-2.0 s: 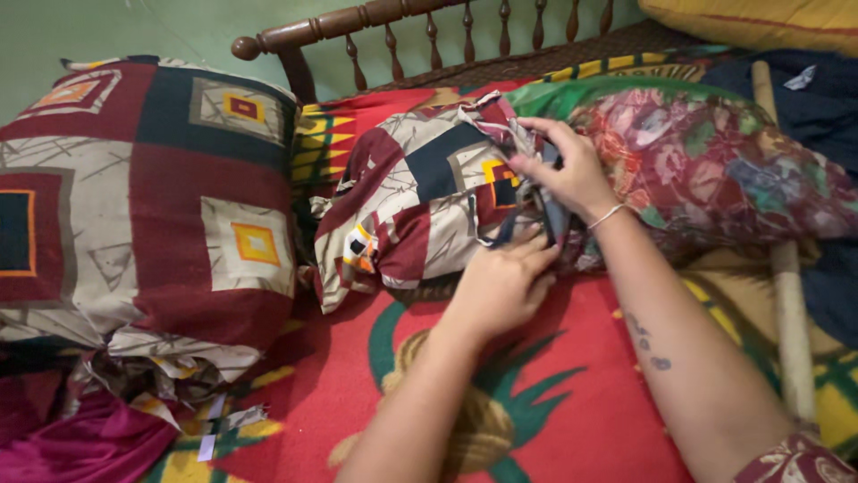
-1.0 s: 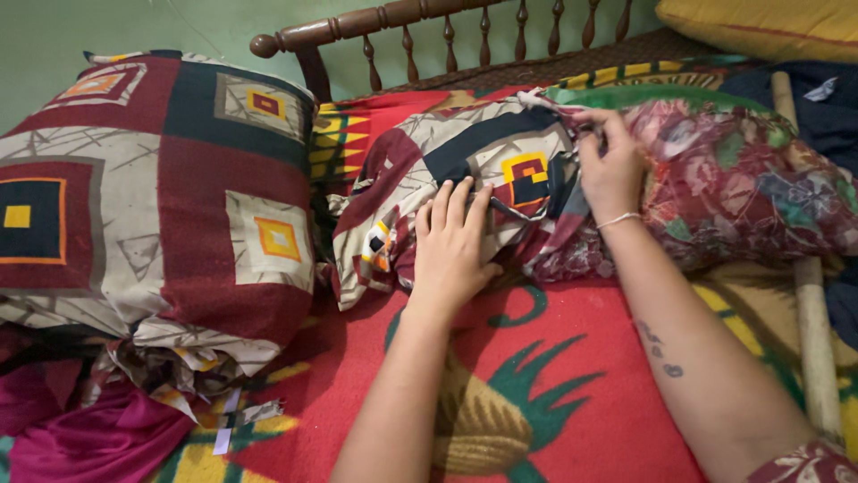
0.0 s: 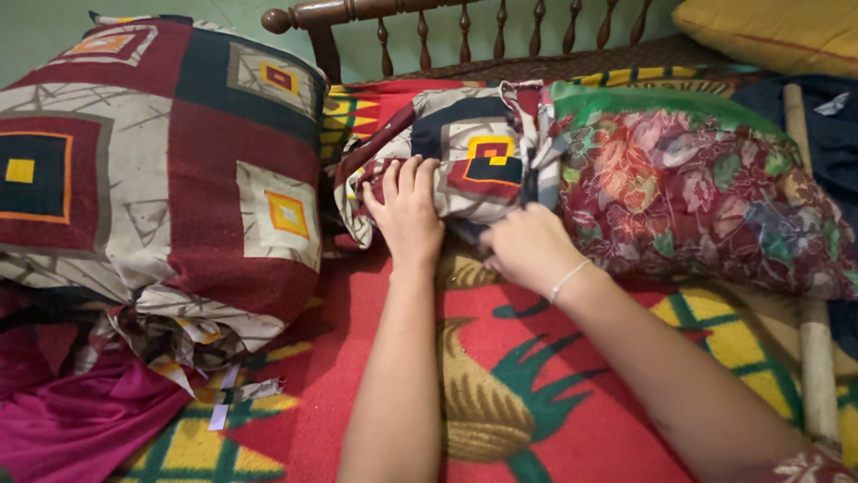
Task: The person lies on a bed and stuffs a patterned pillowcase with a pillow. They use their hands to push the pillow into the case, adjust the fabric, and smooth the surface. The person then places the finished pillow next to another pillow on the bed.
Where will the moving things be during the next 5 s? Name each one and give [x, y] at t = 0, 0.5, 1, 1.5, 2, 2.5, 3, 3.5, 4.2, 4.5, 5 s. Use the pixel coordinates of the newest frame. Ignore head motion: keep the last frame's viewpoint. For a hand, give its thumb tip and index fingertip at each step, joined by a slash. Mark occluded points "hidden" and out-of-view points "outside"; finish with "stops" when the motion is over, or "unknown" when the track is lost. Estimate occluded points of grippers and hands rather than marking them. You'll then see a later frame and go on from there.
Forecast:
maroon, navy and beige patterned pillowcase: [453, 161] [466, 158] [471, 148] [484, 148] [488, 148] [488, 145] [480, 151] [474, 153] [470, 152] [473, 151] [487, 139]
floral and green pillow: [684, 185] [697, 179] [720, 169] [736, 169] [734, 174] [727, 171] [713, 171] [709, 175] [722, 178] [727, 177] [747, 179]
left hand: [424, 199]/[432, 162] [428, 200]/[431, 154] [498, 209]/[505, 143] [499, 209]/[486, 145] [496, 209]/[489, 149] [539, 233]/[521, 153] [530, 243]/[519, 155] [524, 249]/[517, 157] [525, 242]/[518, 155] [528, 236]/[520, 156] [500, 201]/[515, 142]
right hand: [489, 264]/[494, 253] [562, 170]/[556, 185] [586, 139]/[584, 106] [592, 144]/[603, 107] [526, 162]/[558, 113] [580, 125]/[616, 88] [529, 225]/[554, 146] [534, 258]/[546, 147] [537, 246]/[546, 142] [539, 226]/[554, 136] [572, 197]/[576, 137]

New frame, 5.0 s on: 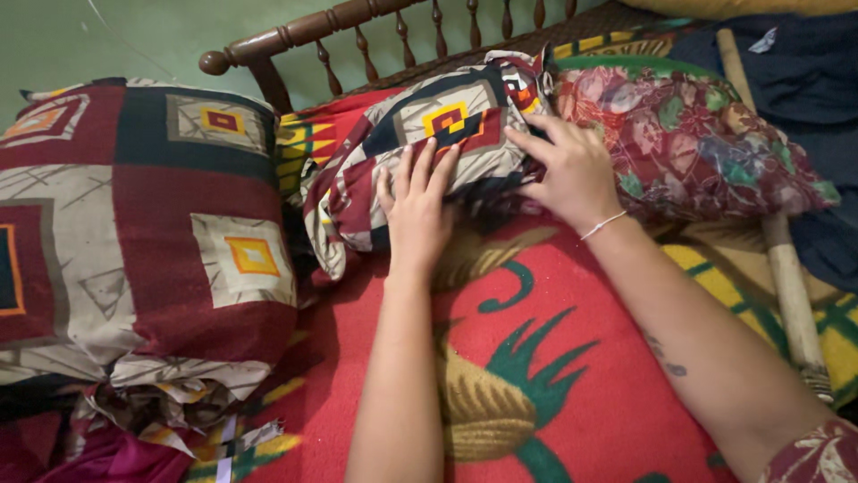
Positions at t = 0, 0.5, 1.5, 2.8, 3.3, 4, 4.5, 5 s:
maroon, navy and beige patterned pillowcase: [426, 150] [437, 149] [427, 159] [394, 2] [373, 68] [394, 69] [403, 76] [404, 84]
floral and green pillow: [670, 141] [670, 136] [648, 137] [565, 157] [501, 169] [422, 199] [414, 203] [404, 211]
left hand: [453, 206]/[453, 148] [436, 205]/[449, 149] [458, 226]/[445, 161] [359, 64]/[333, 51] [470, 200]/[398, 198] [351, 189]/[317, 158] [532, 246]/[491, 163] [506, 214]/[476, 173]
right hand: [519, 189]/[508, 132] [564, 122]/[569, 123] [533, 153]/[546, 123] [406, 166]/[407, 126] [580, 98]/[601, 103] [485, 132]/[499, 114] [487, 118]/[488, 97] [490, 135]/[493, 133]

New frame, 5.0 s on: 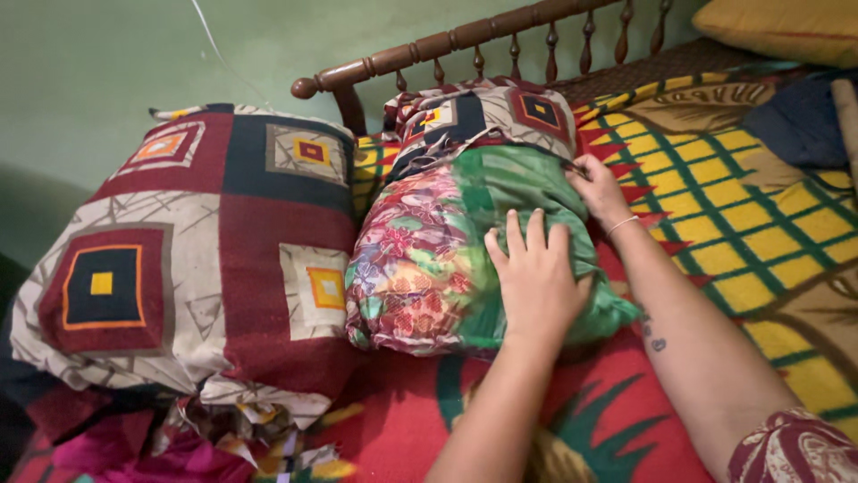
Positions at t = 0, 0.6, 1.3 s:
maroon, navy and beige patterned pillowcase: [483, 118] [474, 127] [457, 137]
floral and green pillow: [472, 248] [453, 244] [468, 256]
left hand: [585, 274]/[557, 230] [542, 233]/[518, 207] [393, 224]/[367, 219]
right hand: [567, 174]/[570, 172] [542, 188]/[555, 197] [507, 203]/[520, 175]

